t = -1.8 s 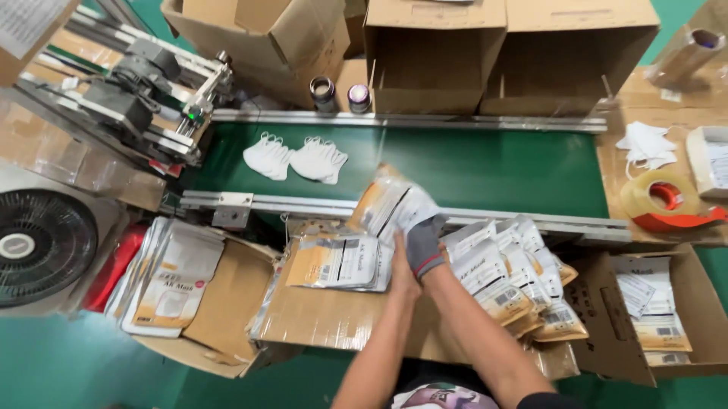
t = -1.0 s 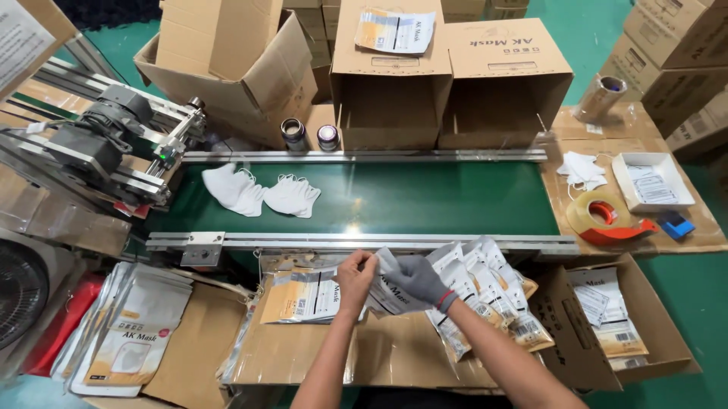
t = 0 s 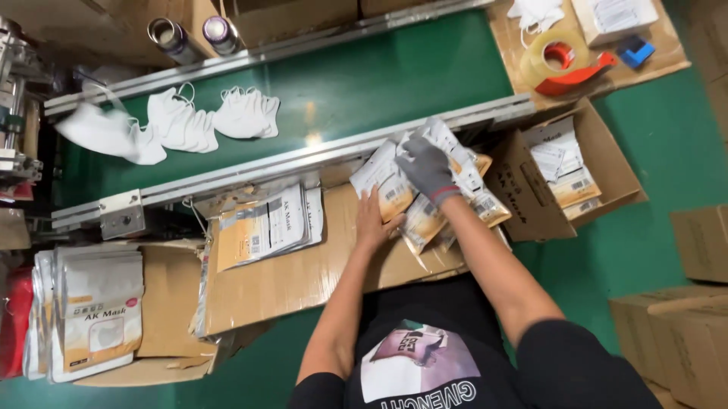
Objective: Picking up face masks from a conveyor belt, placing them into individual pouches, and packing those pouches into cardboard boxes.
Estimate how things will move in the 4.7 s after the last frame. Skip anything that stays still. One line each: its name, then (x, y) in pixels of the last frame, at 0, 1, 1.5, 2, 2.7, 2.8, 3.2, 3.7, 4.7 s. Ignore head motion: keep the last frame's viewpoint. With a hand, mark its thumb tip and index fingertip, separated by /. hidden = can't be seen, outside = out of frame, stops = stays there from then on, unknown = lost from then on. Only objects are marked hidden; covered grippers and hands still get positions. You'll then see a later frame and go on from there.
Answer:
white and orange mask pouch: (383, 182) (378, 176) (383, 156) stops
pile of filled mask pouches: (449, 191) (430, 185) (435, 154) stops
cardboard box of mask pouches: (563, 170) (563, 170) (580, 143) (540, 165) (537, 167) (531, 165) (531, 166) (536, 167) (527, 189)
left hand: (408, 220)/(375, 184) (407, 221)/(374, 187) (539, 157)/(542, 129) (528, 168)/(527, 147) (543, 165)/(522, 147) (537, 157)/(521, 140) (576, 155)/(579, 142) (569, 152)/(565, 131) (556, 93)/(546, 74)
right hand: (399, 166)/(408, 152) (417, 168)/(422, 162) (577, 197)/(584, 192) (542, 160)/(540, 140) (599, 145)/(586, 141) (562, 166)/(561, 154) (536, 178)/(512, 180) (672, 118)/(654, 130) (568, 168)/(570, 155)

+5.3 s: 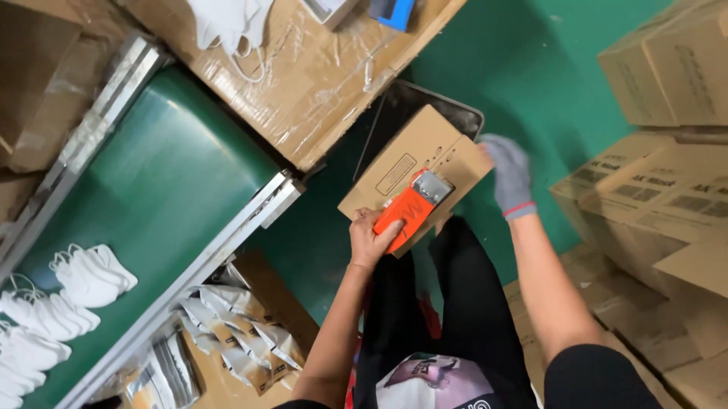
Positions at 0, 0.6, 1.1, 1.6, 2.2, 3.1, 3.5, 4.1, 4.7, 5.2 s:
cardboard box of mask pouches: (415, 176) (398, 184) (398, 184) (429, 169) (415, 140) (385, 130) (383, 139) (383, 139) (414, 150) (537, 124)
orange tape dispenser with tape roll: (400, 214) (422, 197) (436, 163) (427, 164) (347, 236) (335, 208) (333, 206) (302, 162) (292, 26) (292, 26)
blue and black stamp: (392, 11) (392, 11) (392, 11) (392, 11) (392, 11) (392, 11) (392, 11) (399, 87) outside outside
left hand: (400, 224)/(389, 217) (414, 213)/(393, 217) (420, 201)/(392, 199) (452, 177)/(424, 181) (389, 223)/(369, 222) (372, 191)/(360, 198) (347, 185)/(341, 207) (372, 190)/(346, 183) (375, 167)/(342, 159) (464, 161)/(436, 149)
right hand: (480, 149)/(473, 148) (480, 123)/(475, 123) (464, 90)/(455, 89) (467, 85)/(467, 98) (396, 126)/(387, 127) (376, 137)/(373, 122) (415, 27)/outside (419, 88)/(441, 73) (477, 45)/(495, 23) (592, 83)/(563, 108)

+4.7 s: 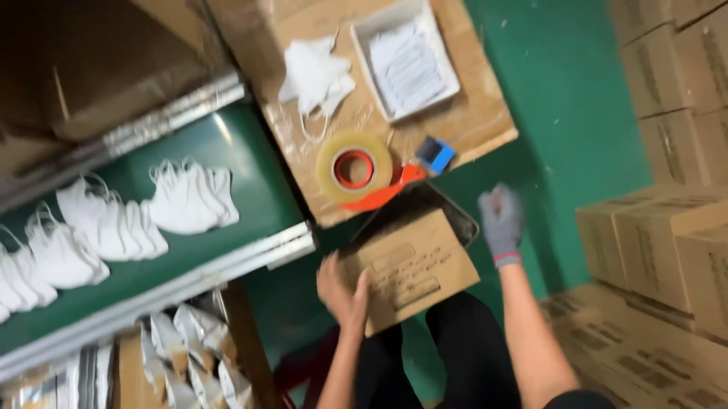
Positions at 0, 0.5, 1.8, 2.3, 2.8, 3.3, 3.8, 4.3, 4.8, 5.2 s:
cardboard box of mask pouches: (409, 268) (513, 278) (403, 123) (332, 135) (332, 135) hidden hidden hidden hidden hidden
empty AK Mask cardboard box: hidden hidden hidden hidden outside (518, 228) (440, 268) stops
stack of white face masks: hidden hidden hidden hidden hidden (277, 138) (231, 161) (263, 81) (250, 76) (153, 197)
left hand: (368, 263)/(342, 245) (445, 283)/(424, 262) (365, 193)/(345, 191) (366, 332)/(356, 322) unknown
right hand: (481, 193)/(499, 181) (562, 251)/(535, 261) (379, 199)/(381, 185) (541, 390)/(531, 375) outside (501, 270)/(509, 262) (293, 181)/(261, 153) (277, 110)/(282, 79) (271, 114)/(278, 84) (175, 186)/(148, 168)

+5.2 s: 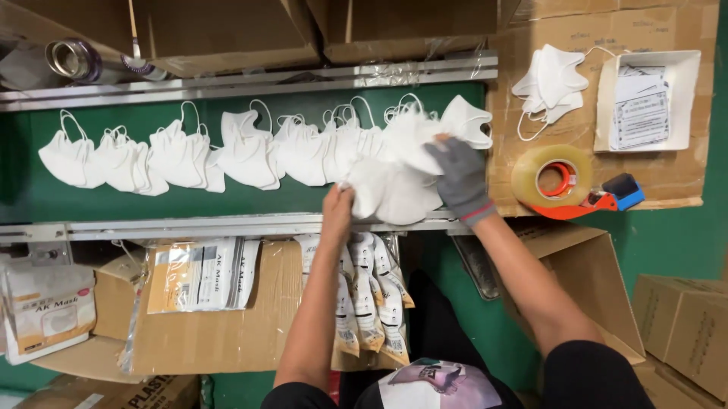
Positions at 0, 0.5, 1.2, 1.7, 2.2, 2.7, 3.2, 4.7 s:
stack of white face masks: (404, 165) (407, 172) (411, 166) (423, 125) (407, 172) (396, 158) (408, 173) (421, 138)
left hand: (353, 191)/(358, 186) (375, 197)/(368, 192) (389, 202)/(383, 189) (357, 172)/(352, 157) (365, 184)/(358, 169) (408, 174)/(401, 161) (400, 185)/(395, 166) (408, 143)/(400, 120)
right hand: (441, 165)/(433, 143) (473, 135)/(490, 126) (420, 152)/(441, 134) (451, 123)/(449, 100) (425, 164)/(438, 148) (411, 190)/(416, 156) (438, 180)/(449, 137) (478, 154)/(464, 146)

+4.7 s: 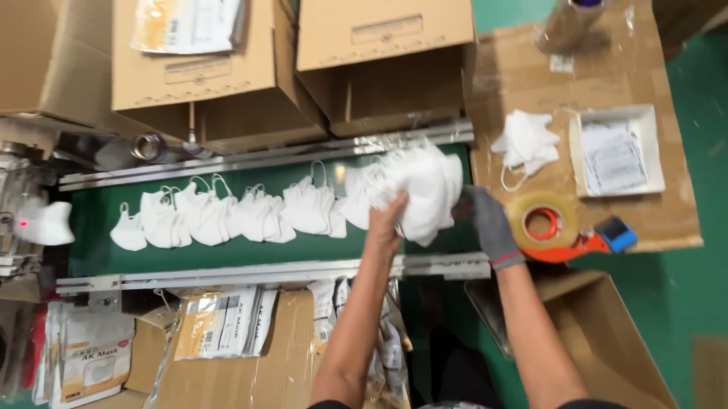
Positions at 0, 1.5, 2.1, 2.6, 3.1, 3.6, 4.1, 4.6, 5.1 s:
stack of white face masks: (419, 191) (399, 58) (399, 58) (399, 58) hidden hidden hidden hidden hidden
stack of white face masks: (362, 195) (346, 197) (378, 197) (254, 228) (194, 269) (207, 293) (279, 284) (318, 286) (217, 338)
left hand: (406, 196)/(400, 177) (390, 236)/(384, 224) (391, 211)/(370, 199) (325, 227)/(314, 213) (298, 235)/(289, 218) (306, 262)/(290, 229) (328, 248)/(308, 221) (349, 256)/(332, 224) (292, 248)/(297, 237)
right hand: (470, 203)/(457, 197) (400, 201)/(412, 188) (437, 189)/(444, 172) (339, 215)/(345, 192) (311, 244)/(322, 208) (327, 245)/(320, 207) (336, 242)/(333, 215) (351, 250)/(353, 201) (389, 231)/(401, 192)

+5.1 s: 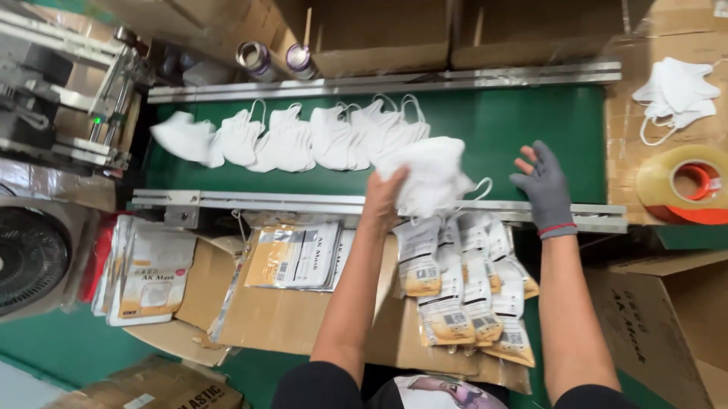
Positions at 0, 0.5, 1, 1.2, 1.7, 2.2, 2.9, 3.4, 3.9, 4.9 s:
stack of white face masks: (427, 176) (353, 241) (371, 251) (358, 294) (457, 209) (385, 255) (362, 245) hidden hidden hidden
white and orange mask pouch: (293, 257) (293, 257) (293, 257) (293, 257) (289, 258) (296, 243) (328, 263) (349, 232) (331, 292) (421, 310)
left hand: (413, 171)/(415, 164) (341, 238)/(343, 230) (350, 252)/(348, 218) (355, 285)/(357, 267) (319, 258)/(317, 258) (329, 234)/(328, 229) (337, 261)/(334, 258) (346, 267)/(362, 249) (320, 260)/(321, 255) (408, 152)/(407, 149)
right hand: (508, 177)/(528, 140) (382, 154)/(383, 138) (399, 219)/(397, 217) (377, 285)/(373, 248) (371, 306)/(376, 277) (390, 257)/(390, 240) (353, 255)/(371, 236) (364, 259)/(364, 239) (352, 270)/(359, 258) (468, 139)/(492, 126)

